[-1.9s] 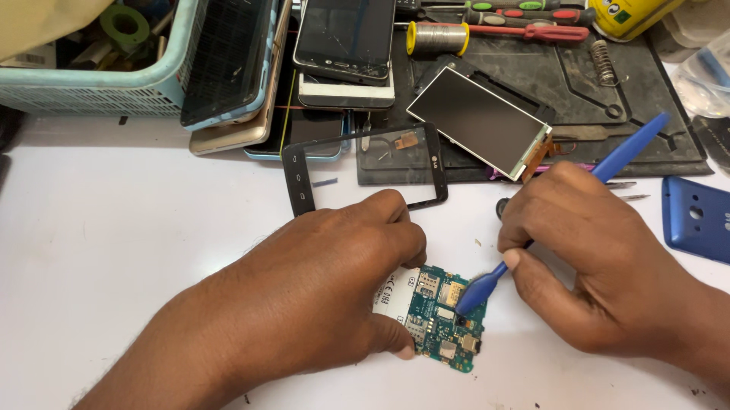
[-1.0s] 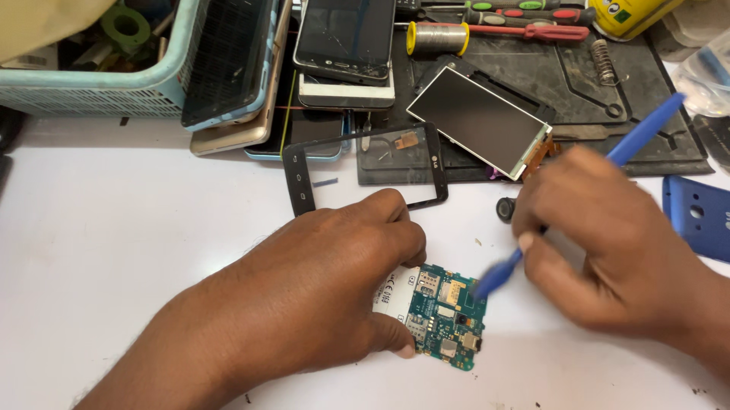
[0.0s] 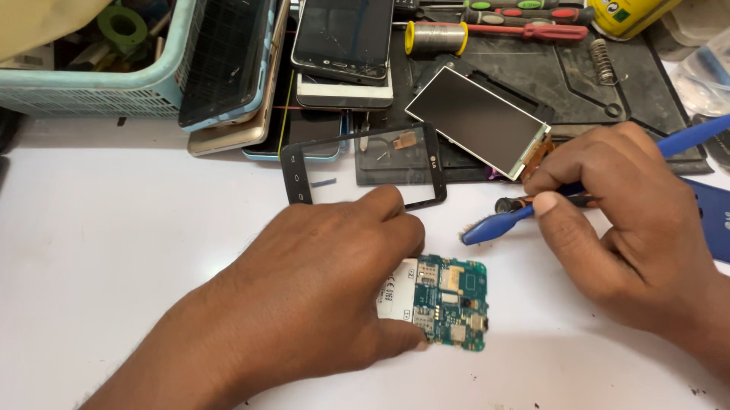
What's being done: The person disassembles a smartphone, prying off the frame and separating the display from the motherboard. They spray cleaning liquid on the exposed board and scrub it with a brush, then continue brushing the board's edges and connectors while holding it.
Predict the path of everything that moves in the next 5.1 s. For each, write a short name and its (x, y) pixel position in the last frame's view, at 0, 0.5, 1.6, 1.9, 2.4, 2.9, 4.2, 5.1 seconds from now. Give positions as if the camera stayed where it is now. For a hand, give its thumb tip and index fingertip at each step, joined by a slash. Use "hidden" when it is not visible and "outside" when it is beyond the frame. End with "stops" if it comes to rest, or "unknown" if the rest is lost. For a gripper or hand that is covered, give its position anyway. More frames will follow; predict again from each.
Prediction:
green phone motherboard: (422, 301) (413, 260) (399, 285) (401, 286) (401, 287) (404, 283) stops
blue toothbrush: (599, 178) (566, 189) (526, 308) (524, 304) (529, 307) (530, 295) (538, 300) (543, 283)
left hand: (406, 349)/(402, 263) (419, 313)/(363, 236) (431, 329)/(419, 204) (413, 335)/(387, 224) (413, 335)/(381, 234) (420, 329)/(377, 230) stops
right hand: (547, 203)/(544, 195) (531, 208)/(514, 176) (521, 319)/(483, 263) (501, 316)/(473, 268) (506, 319)/(474, 276) (512, 312)/(477, 271) (519, 311)/(482, 271) (524, 295)/(492, 257)

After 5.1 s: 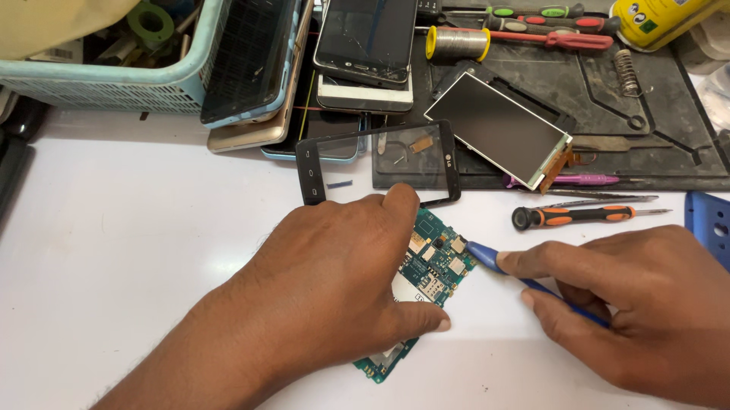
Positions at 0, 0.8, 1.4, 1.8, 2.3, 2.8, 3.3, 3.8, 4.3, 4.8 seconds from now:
green phone motherboard: (416, 289) (405, 285) (416, 290) (415, 287) (414, 287) (412, 287) (411, 289) (403, 289) (402, 282) (408, 289)
blue toothbrush: (557, 296) (551, 324) (543, 319) (539, 297) (535, 299) (538, 302) (519, 305) (526, 294) (530, 305) (596, 294)
left hand: (430, 334)/(389, 237) (413, 333)/(370, 243) (427, 330)/(388, 237) (432, 330)/(390, 242) (433, 331)/(388, 245) (434, 331)/(390, 243) (431, 333)/(388, 247) (443, 276)/(393, 231) (416, 268)/(394, 236) (421, 271)/(339, 260)
right hand: (536, 307)/(504, 267) (522, 331)/(484, 300) (524, 325)/(488, 284) (514, 312)/(488, 269) (516, 313)/(486, 266) (510, 317)/(481, 270) (508, 320)/(479, 275) (511, 303)/(493, 256) (505, 316)/(482, 268) (558, 231)/(544, 211)

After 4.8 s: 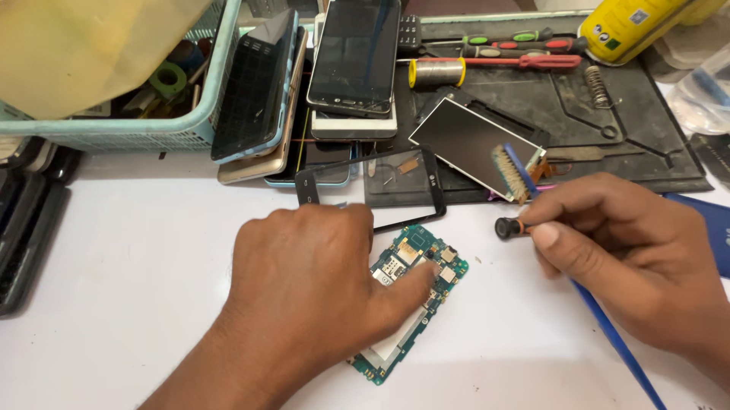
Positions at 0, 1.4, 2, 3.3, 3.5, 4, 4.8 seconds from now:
green phone motherboard: (406, 298) (431, 266) (447, 263) (447, 253) (454, 257) (447, 242) (458, 251)
blue toothbrush: (584, 294) (630, 160) (628, 173) (602, 189) (590, 203) (597, 188) (593, 191)
left hand: (417, 281)/(341, 274) (430, 255)/(426, 250) (453, 264)/(451, 234) (454, 250)/(458, 231) (458, 257)/(462, 235) (447, 240)/(454, 206) (457, 250)/(460, 213)
right hand: (544, 237)/(530, 219) (622, 168)/(579, 184) (598, 181)/(583, 199) (609, 184)/(581, 180) (573, 208)/(553, 196) (607, 183)/(589, 176) (601, 193)/(589, 185)

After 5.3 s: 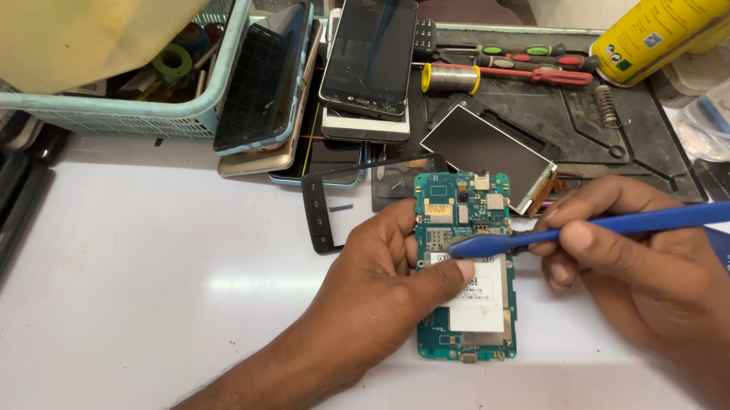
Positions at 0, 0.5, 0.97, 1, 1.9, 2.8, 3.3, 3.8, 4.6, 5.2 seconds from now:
green phone motherboard: (464, 268) (466, 265) (473, 268) (471, 265) (473, 271) (479, 275) (464, 257) (469, 271) (477, 281) (480, 292)
blue toothbrush: (593, 229) (598, 228) (595, 235) (599, 232) (582, 243) (600, 231) (609, 229) (588, 250) (596, 244) (601, 242)
left hand: (469, 266)/(475, 233) (475, 283)/(471, 229) (482, 288)/(480, 232) (482, 286)/(479, 231) (482, 294)/(484, 235) (477, 295)/(472, 244) (463, 275)/(455, 225) (476, 293)/(478, 245) (479, 307)/(486, 248) (476, 324)/(485, 258)
right hand: (582, 229)/(566, 224) (588, 229)/(568, 227) (567, 241)/(553, 231) (575, 236)/(562, 229) (547, 252)/(535, 237) (595, 233)/(578, 221) (613, 226)/(597, 220) (552, 262)/(531, 246) (570, 248)/(554, 242) (583, 244)/(574, 241)

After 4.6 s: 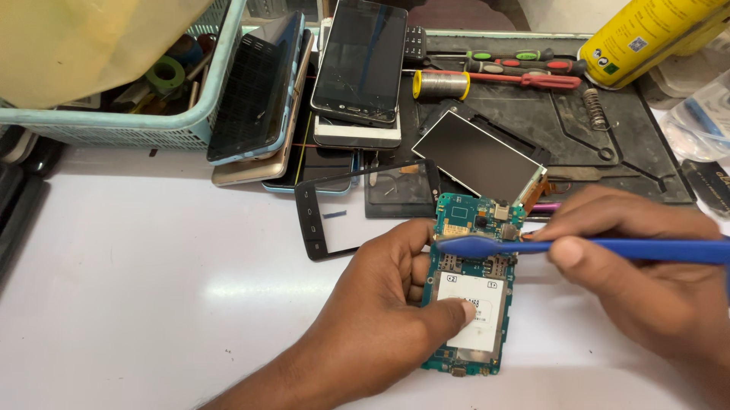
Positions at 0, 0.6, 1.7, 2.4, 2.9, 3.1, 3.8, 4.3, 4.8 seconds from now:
green phone motherboard: (471, 286) (474, 297) (472, 294) (471, 291) (470, 285) (451, 270) (444, 266) (440, 277) (438, 277)
blue toothbrush: (587, 247) (593, 244) (590, 258) (587, 268) (590, 273) (608, 246) (604, 220) (611, 211) (612, 221)
left hand: (473, 312)/(479, 253) (470, 329)/(478, 262) (467, 325)/(476, 263) (467, 320)/(476, 255) (469, 314)/(474, 250) (455, 289)/(455, 234) (442, 284)/(447, 218) (437, 294)/(440, 228) (440, 293)/(446, 230)
right hand: (562, 251)/(546, 245) (575, 247)/(567, 244) (565, 263)/(554, 261) (555, 267)/(545, 264) (567, 274)/(553, 268) (612, 250)/(590, 248) (593, 216)/(569, 214) (612, 214)/(588, 213) (600, 217)/(575, 219)

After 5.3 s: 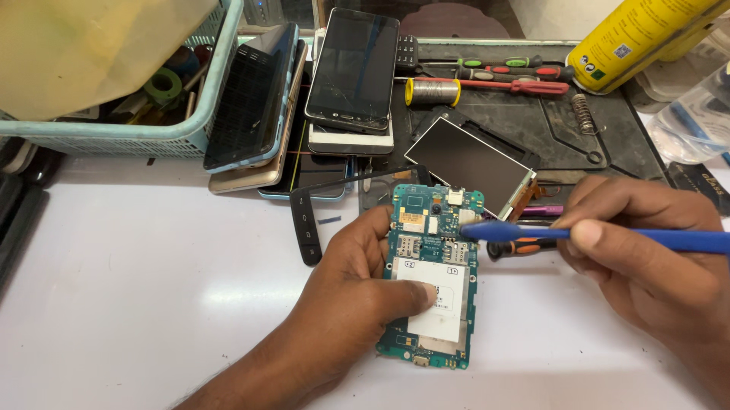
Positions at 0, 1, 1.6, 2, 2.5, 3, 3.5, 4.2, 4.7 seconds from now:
green phone motherboard: (430, 277) (414, 250) (412, 242) (396, 230) (407, 238) (401, 233) (390, 221) (403, 229) (405, 230)
blue toothbrush: (599, 236) (589, 266) (586, 255) (586, 262) (574, 282) (573, 274) (581, 278) (568, 276) (575, 268)
left hand: (429, 291)/(433, 227) (415, 265)/(415, 202) (409, 251)/(406, 195) (399, 238)/(388, 186) (415, 248)/(401, 204) (406, 241)/(391, 191) (395, 224)/(380, 181) (406, 236)/(393, 196) (414, 239)/(408, 204)
right hand: (590, 234)/(567, 237) (575, 271)/(559, 274) (573, 252)/(551, 252) (562, 267)/(547, 266) (531, 298)/(521, 292) (535, 289)/(524, 283) (550, 289)/(542, 282) (530, 293)/(521, 277) (547, 276)/(537, 273)

